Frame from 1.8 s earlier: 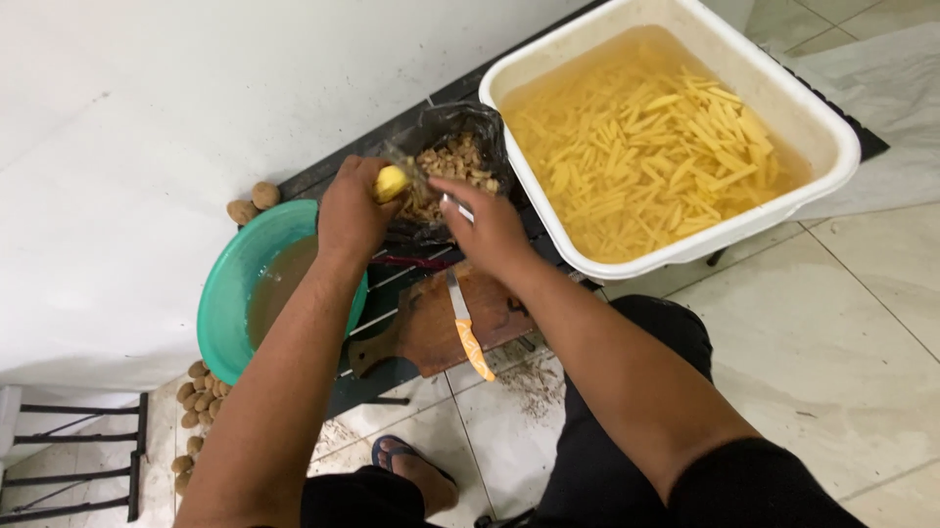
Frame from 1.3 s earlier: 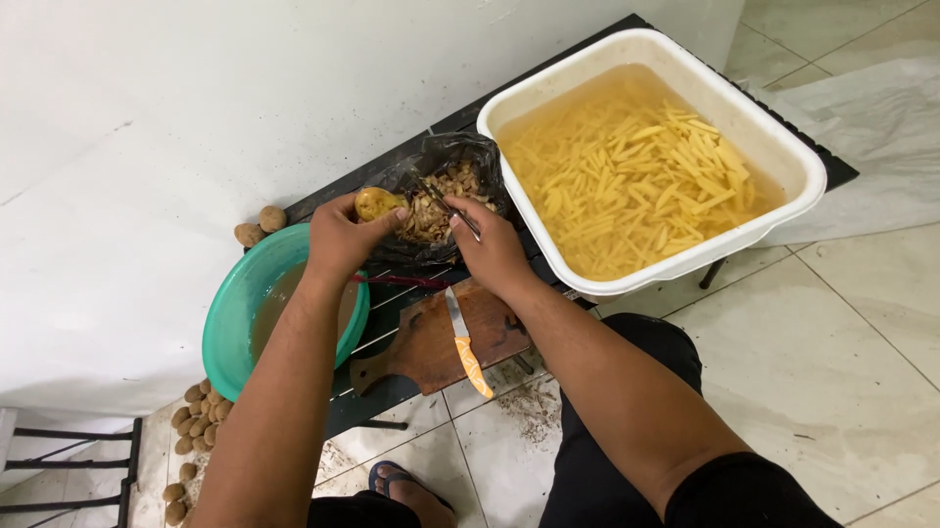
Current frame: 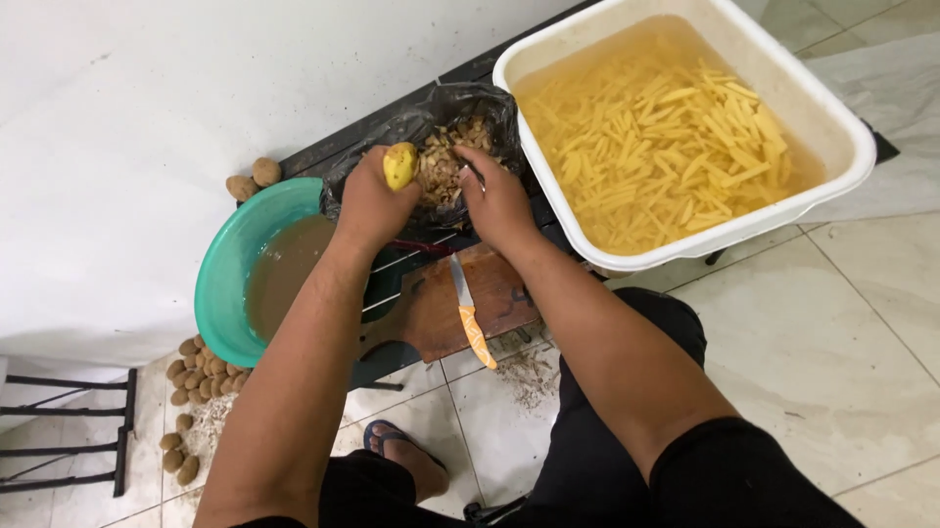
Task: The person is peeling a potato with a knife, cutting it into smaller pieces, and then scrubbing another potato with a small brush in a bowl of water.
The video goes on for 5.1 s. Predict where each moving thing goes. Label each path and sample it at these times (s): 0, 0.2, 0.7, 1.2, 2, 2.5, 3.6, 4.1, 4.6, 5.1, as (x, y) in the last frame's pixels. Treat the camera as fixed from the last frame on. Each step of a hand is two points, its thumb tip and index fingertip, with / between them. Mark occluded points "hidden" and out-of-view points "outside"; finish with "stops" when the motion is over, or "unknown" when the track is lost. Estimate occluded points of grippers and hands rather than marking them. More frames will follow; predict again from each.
steel peeler knife: (461, 158) (429, 174) (445, 173) (426, 178) (420, 183) (447, 171) (418, 185) (461, 163) (427, 171) (431, 171)
right hand: (467, 168)/(455, 145) (448, 196)/(429, 165) (455, 181)/(441, 162) (450, 198)/(431, 173) (446, 196)/(427, 171) (455, 182)/(445, 156) (441, 201)/(426, 176) (468, 171)/(460, 152) (445, 188)/(428, 163) (443, 178)/(424, 158)

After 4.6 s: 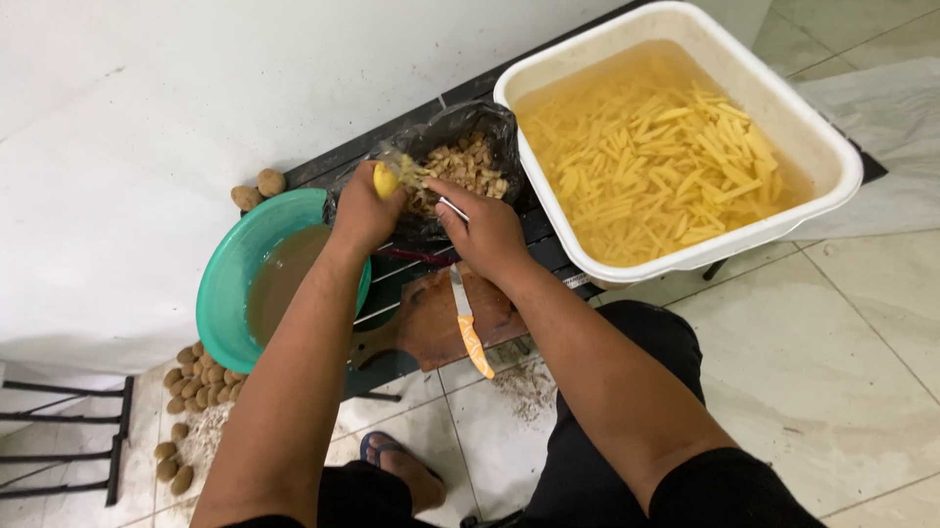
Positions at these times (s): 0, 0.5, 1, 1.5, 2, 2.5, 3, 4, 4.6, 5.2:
peeled yellow potato: (386, 179) (397, 191) (376, 178) (404, 178) (390, 192) (393, 191) (384, 189) (408, 196) (391, 171) (395, 169)
steel peeler knife: (427, 186) (431, 186) (422, 187) (449, 186) (417, 209) (437, 200) (419, 196) (443, 187) (431, 181) (435, 187)
left hand: (408, 193)/(388, 171) (414, 208)/(394, 180) (408, 189)/(394, 180) (426, 198)/(409, 173) (411, 210)/(390, 187) (414, 212)/(395, 184) (411, 209)/(389, 189) (427, 219)/(415, 187) (414, 184)/(407, 171) (409, 194)/(391, 161)
right hand: (444, 203)/(428, 178) (442, 193)/(425, 173) (444, 199)/(421, 176) (457, 195)/(446, 172) (443, 229)/(423, 203) (443, 212)/(432, 191) (439, 210)/(418, 187) (452, 191)/(440, 174) (452, 199)/(431, 177) (457, 202)/(439, 178)

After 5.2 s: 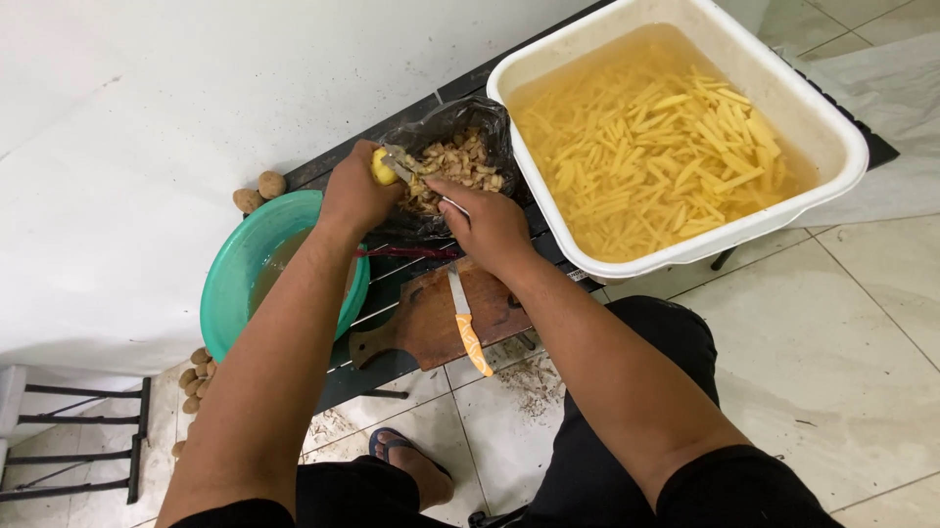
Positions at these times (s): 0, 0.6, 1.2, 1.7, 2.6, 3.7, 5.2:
peeled yellow potato: (385, 166) (395, 174) (390, 174) (399, 181) (388, 185) (396, 177) (391, 187)
steel peeler knife: (425, 182) (446, 178) (418, 185) (446, 179) (415, 185) (447, 175) (431, 173)
left hand: (400, 190)/(381, 157) (406, 198)/(386, 159) (408, 192)/(381, 160) (412, 204)/(391, 170) (410, 205)/(391, 180) (413, 193)/(391, 156) (405, 207)/(389, 170)
right hand: (447, 196)/(428, 173) (446, 187)/(439, 167) (441, 203)/(426, 177) (454, 187)/(443, 170) (437, 205)/(421, 183) (461, 186)/(446, 162) (449, 188)/(434, 165)

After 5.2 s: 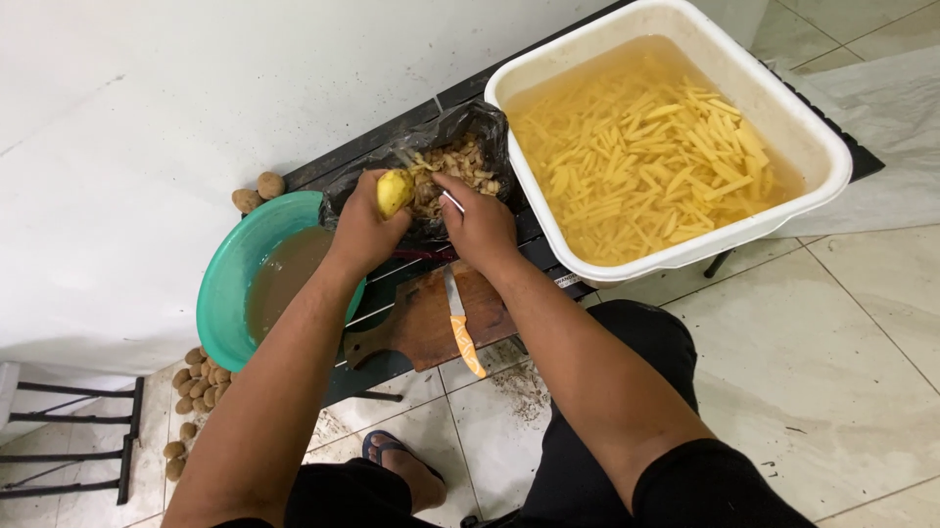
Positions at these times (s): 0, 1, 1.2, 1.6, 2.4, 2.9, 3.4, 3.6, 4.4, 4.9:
peeled yellow potato: (392, 192) (372, 190) (375, 187) (393, 186) (390, 194) (383, 193) (378, 184) (385, 192) stops
steel peeler knife: (432, 179) (425, 188) (411, 192) (425, 193) (426, 197) (416, 204) (417, 196) (413, 197) (422, 193) (425, 192)
left hand: (406, 212)/(390, 176) (392, 212)/(373, 187) (390, 208)/(374, 182) (399, 208)/(389, 173) (394, 216)/(384, 183) (387, 205)/(380, 179) (398, 203)/(376, 177) (401, 208)/(379, 184) (407, 202)/(377, 167) (406, 200)/(377, 176)
right hand: (449, 194)/(434, 171) (436, 199)/(428, 178) (430, 204)/(413, 183) (435, 201)/(426, 182) (434, 201)/(427, 185) (435, 220)/(420, 200) (431, 208)/(416, 187) (433, 214)/(419, 189) (440, 212)/(427, 184) (436, 207)/(425, 180)

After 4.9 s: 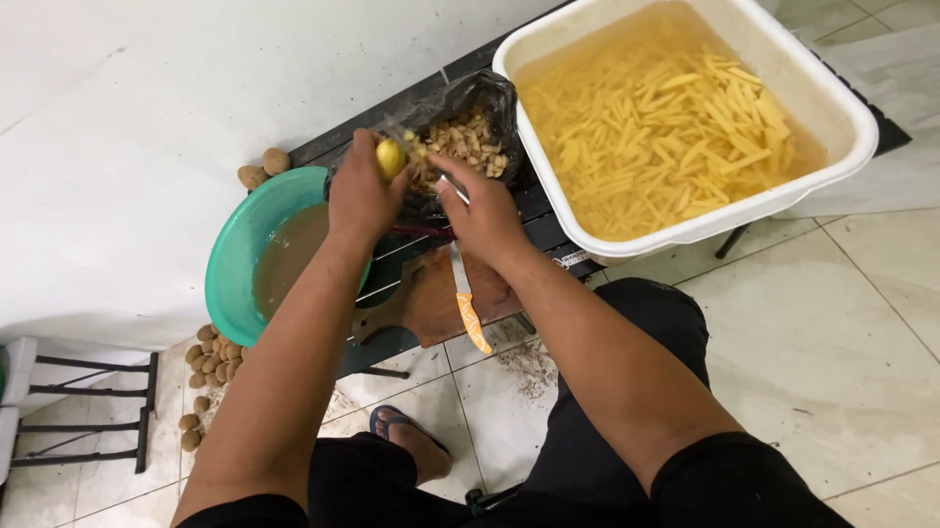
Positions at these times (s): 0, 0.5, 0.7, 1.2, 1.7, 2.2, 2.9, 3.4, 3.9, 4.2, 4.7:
peeled yellow potato: (389, 158) (412, 148) (390, 153) (398, 164) (385, 155) (401, 148) (389, 153) (391, 180) (415, 210) (436, 222) (426, 208)
steel peeler knife: (429, 161) (442, 153) (444, 157) (442, 170) (416, 175) (413, 170) (419, 168) (440, 158) (440, 161) (439, 163) (450, 160)
left hand: (410, 171)/(380, 145) (425, 161)/(401, 133) (400, 177)/(383, 143) (410, 183)/(385, 158) (406, 175)/(374, 147) (409, 165)/(377, 136) (411, 167)/(382, 146) (404, 202)/(386, 161) (407, 231)/(407, 196) (421, 244)/(431, 204) (419, 235)/(419, 192)
right hand: (440, 177)/(429, 149) (452, 164)/(443, 144) (452, 166)/(444, 141) (452, 189)/(440, 167) (439, 198)/(423, 168) (436, 190)/(421, 161) (437, 187)/(421, 158) (448, 183)/(452, 149) (453, 183)/(454, 153) (455, 185)/(451, 155) (462, 180)/(461, 148)

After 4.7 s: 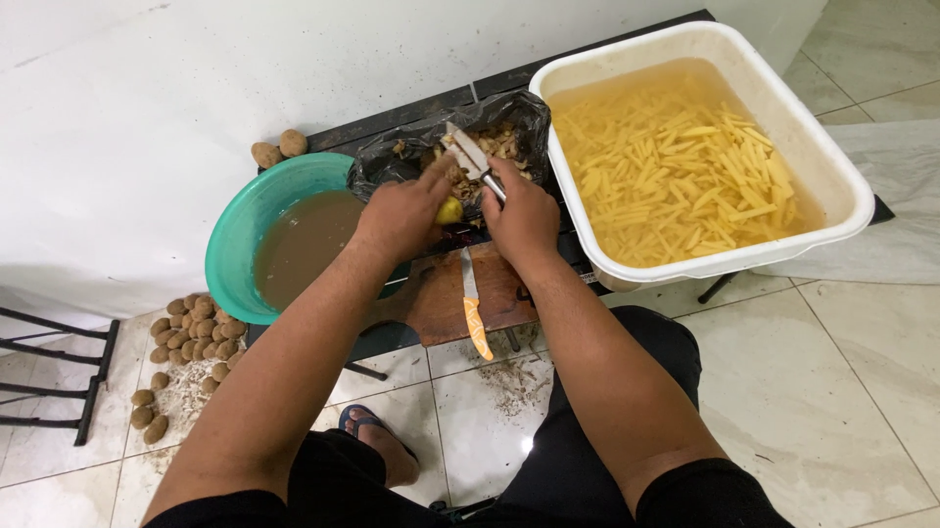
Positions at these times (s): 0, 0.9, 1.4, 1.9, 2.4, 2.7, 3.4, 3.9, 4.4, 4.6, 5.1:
peeled yellow potato: (446, 210) (322, 194) (444, 208) (362, 185) (309, 218) (339, 225) (424, 164) (422, 202) (430, 289) (426, 293) (423, 298)
steel peeler knife: (477, 167) (482, 176) (476, 168) (484, 170) (455, 190) (455, 175) (490, 178) (488, 165) (473, 187) (458, 221) (434, 334)
left hand: (435, 234)/(442, 193) (356, 200)/(327, 183) (441, 233)/(436, 197) (388, 183)/(366, 179) (320, 232)/(306, 203) (356, 242)/(339, 210) (447, 177)/(420, 144) (437, 222)/(416, 186) (437, 309)/(425, 276) (431, 313)/(416, 270) (430, 315)/(414, 281)
right hand: (486, 188)/(490, 157) (499, 200)/(494, 164) (495, 191)/(489, 164) (501, 189)/(500, 174) (474, 201)/(474, 189) (475, 195)/(474, 182) (498, 188)/(500, 184) (513, 180)/(497, 166) (491, 208)/(478, 211) (479, 252)/(474, 217) (457, 367)/(439, 320)

